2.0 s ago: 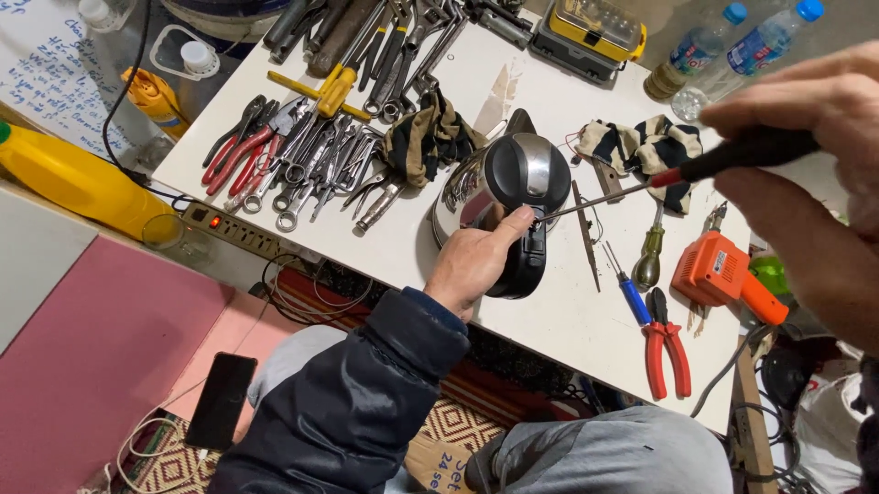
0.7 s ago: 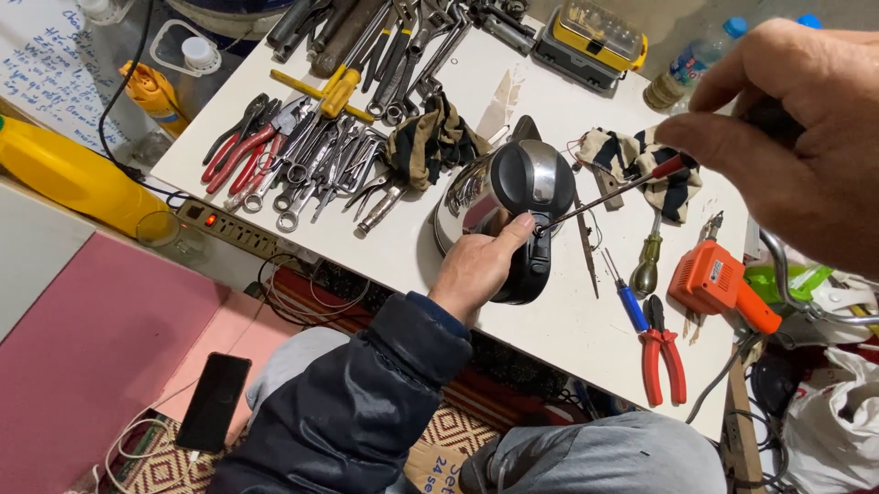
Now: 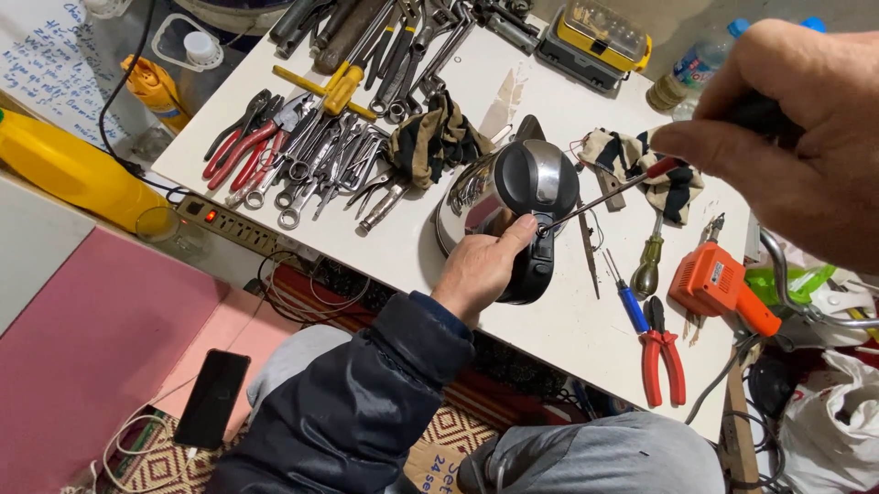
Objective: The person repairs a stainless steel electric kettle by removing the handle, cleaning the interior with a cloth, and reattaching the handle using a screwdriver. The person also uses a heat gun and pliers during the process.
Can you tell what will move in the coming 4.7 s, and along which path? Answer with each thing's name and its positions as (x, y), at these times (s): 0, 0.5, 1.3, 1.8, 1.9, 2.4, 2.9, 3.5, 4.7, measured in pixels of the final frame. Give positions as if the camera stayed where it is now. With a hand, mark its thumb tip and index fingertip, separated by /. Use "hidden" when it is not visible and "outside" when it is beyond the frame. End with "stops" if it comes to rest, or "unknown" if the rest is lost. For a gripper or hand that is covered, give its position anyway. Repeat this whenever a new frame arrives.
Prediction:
stainless steel electric kettle: (504, 209) (504, 208) (502, 209) (502, 209) (501, 210) (506, 210) (509, 206) (526, 202) (530, 199)
long screwdriver with black and red handle: (665, 167) (667, 162) (669, 175) (668, 180) (658, 183) (658, 193) (679, 173) (678, 245) (666, 243)
left hand: (530, 213)/(505, 271) (528, 215)/(516, 275) (556, 261)/(525, 281) (555, 262)/(541, 278) (554, 261)/(541, 278) (557, 261)/(535, 284) (559, 264)/(525, 279) (568, 271)/(551, 273) (559, 248)/(538, 274)
right hand: (654, 149)/(705, 132) (672, 173)/(716, 136) (679, 165)/(706, 149) (661, 172)/(683, 174) (652, 173)/(678, 174) (650, 196)/(671, 190) (674, 169)/(703, 162) (686, 257)/(690, 247) (616, 274)/(626, 261)

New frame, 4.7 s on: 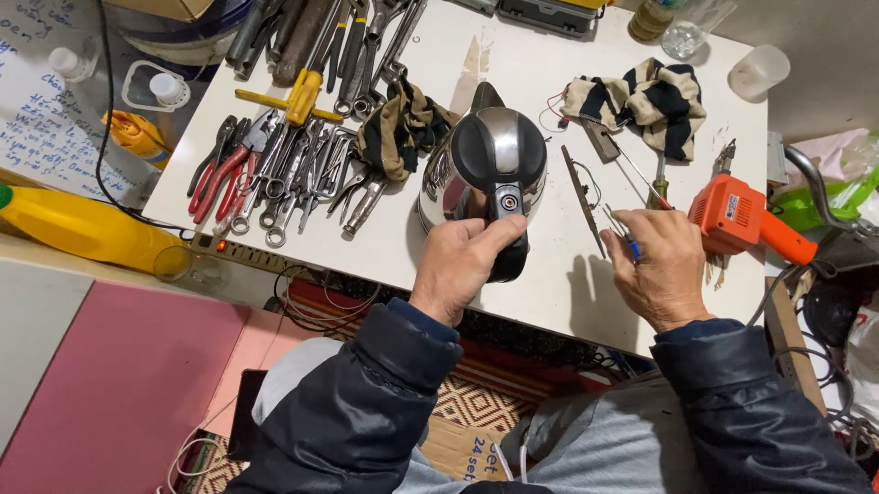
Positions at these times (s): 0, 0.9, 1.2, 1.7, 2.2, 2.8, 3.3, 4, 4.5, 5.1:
small blue screwdriver: (626, 239) (635, 241) (641, 237) (630, 235) (581, 278) (565, 286) (563, 288) (559, 293) (559, 296) (560, 300)
left hand: (523, 224)/(509, 253) (536, 249)/(523, 240) (537, 251)/(523, 239) (525, 276)/(523, 242) (530, 243)/(527, 247) (522, 238)/(525, 243) (525, 244)/(518, 249) (522, 237)/(519, 247) (525, 242)/(498, 259) (519, 216)/(482, 263)
right hand: (609, 234)/(616, 219) (641, 262)/(656, 254) (644, 259)/(655, 257) (635, 255)/(642, 265) (582, 309)/(582, 308) (567, 321)/(568, 320) (565, 322)/(564, 322) (564, 327)/(562, 328) stops

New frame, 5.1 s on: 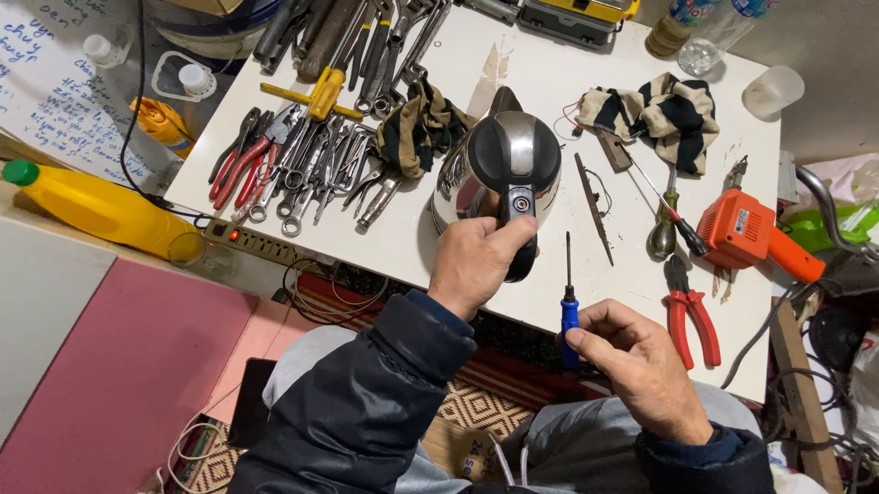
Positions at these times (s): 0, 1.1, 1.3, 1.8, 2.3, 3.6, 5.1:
small blue screwdriver: (569, 303) (569, 294) (575, 287) (589, 275) (588, 268) (597, 275) (594, 273)
thin rusty metal file: (593, 209) (593, 209) (593, 209) (593, 209) (593, 209) (614, 205) (629, 220)
left hand: (534, 218)/(495, 261) (516, 218)/(537, 229) (517, 212)/(538, 228) (530, 213)/(533, 233) (515, 202)/(533, 234) (517, 204)/(535, 243) (509, 200)/(534, 241)
right hand: (571, 335)/(570, 335) (569, 324)/(569, 328) (576, 315)/(580, 324) (592, 297)/(612, 295) (595, 294)/(610, 283) (625, 243)/(628, 229) (600, 272)/(621, 268)

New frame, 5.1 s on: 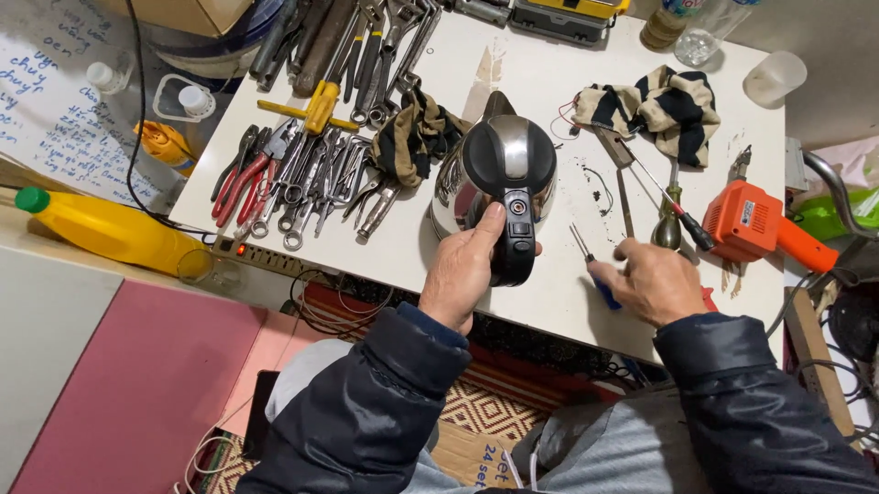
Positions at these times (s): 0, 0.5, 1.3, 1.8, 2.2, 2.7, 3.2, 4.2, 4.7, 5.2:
thin red and white wire: (563, 118) (563, 118) (563, 118) (563, 118) (563, 118) (563, 118) (563, 118) (569, 131) (577, 142) (580, 144)
left hand: (499, 199)/(528, 239) (501, 197)/(527, 238) (539, 215)/(539, 246) (565, 228)/(545, 247) (562, 233)/(531, 252) (525, 222)/(459, 225) (504, 150)/(473, 121) (528, 166)/(480, 102) (516, 149)/(481, 111) (479, 126)/(482, 110)
right hand: (601, 266)/(623, 261) (584, 270)/(594, 267) (597, 276)/(609, 269) (590, 278)/(614, 268) (599, 252)/(611, 250) (589, 171)/(583, 162) (578, 139)/(577, 129) (594, 131)/(599, 137) (596, 153)/(591, 154) (602, 152)/(597, 149)

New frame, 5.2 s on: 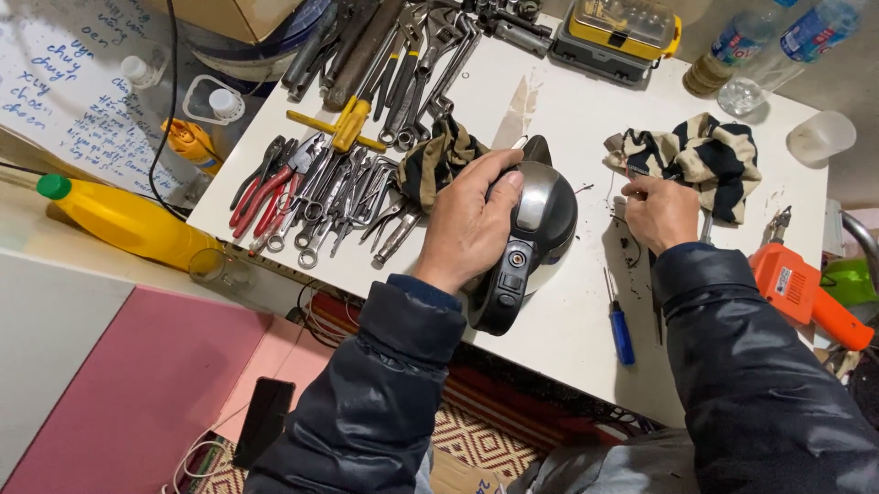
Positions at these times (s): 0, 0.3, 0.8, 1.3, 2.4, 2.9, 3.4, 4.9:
stainless steel electric kettle: (522, 226) (523, 225) (522, 222) (523, 221) (523, 227) (527, 228) (529, 229) (563, 229)
small blue screwdriver: (618, 320) (618, 320) (618, 320) (618, 320) (618, 320) hidden hidden (623, 292)
left hand: (515, 175)/(519, 156) (506, 177)/(518, 155) (528, 193)/(506, 152) (530, 220)/(504, 154) (565, 216)/(487, 164) (538, 206)/(471, 153) (551, 210)/(481, 149) (577, 232)/(495, 181)
right hand: (633, 196)/(627, 193) (611, 200)/(629, 200) (668, 185)/(655, 172) (599, 194)/(582, 177) (605, 213)/(605, 200) (561, 204)/(571, 194) (602, 208)/(589, 194) (621, 317)/(634, 307)

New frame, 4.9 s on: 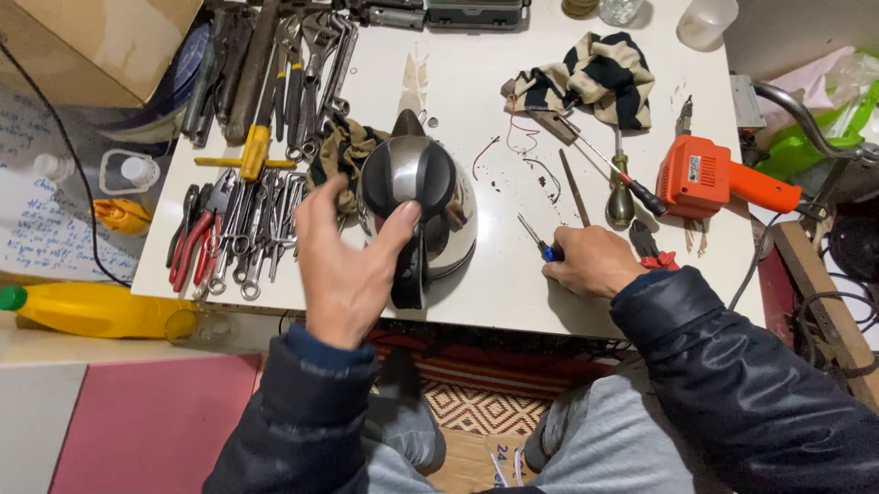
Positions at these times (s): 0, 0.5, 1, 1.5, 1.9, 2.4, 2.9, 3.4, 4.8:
stainless steel electric kettle: (418, 209) (429, 207) (407, 204) (335, 228) (366, 227) (371, 214) (383, 213) (402, 213) (395, 190)
small blue screwdriver: (540, 243) (540, 243) (534, 233) (528, 260) stops
flat metal strip tool: (420, 128) (420, 128) (420, 128) (420, 128) (420, 128) (406, 129) (513, 131) (474, 305) (467, 227)
left hand: (419, 209)/(347, 183) (450, 256)/(418, 272) (417, 284)/(408, 296) (366, 306)/(359, 316) (394, 300)/(391, 311) (413, 281)/(397, 302) (438, 279)/(423, 292) (412, 326)/(415, 275) (375, 185)/(412, 165)
right hand: (546, 266)/(560, 253) (544, 263)/(559, 250) (525, 243)/(544, 233) (469, 162)/(467, 163) (415, 120)/(427, 108) (400, 119)/(408, 113) (510, 96)/(520, 86) (472, 296)/(490, 288) (472, 225)/(475, 211)

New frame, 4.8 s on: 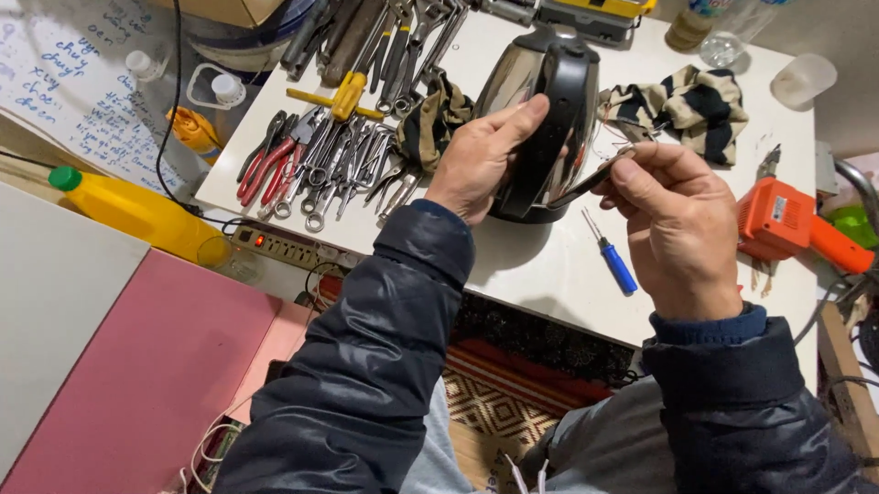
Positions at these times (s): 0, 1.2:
left hand: (540, 105)/(556, 107) (571, 125)/(586, 115)
right hand: (620, 166)/(628, 153) (589, 163)/(602, 146)

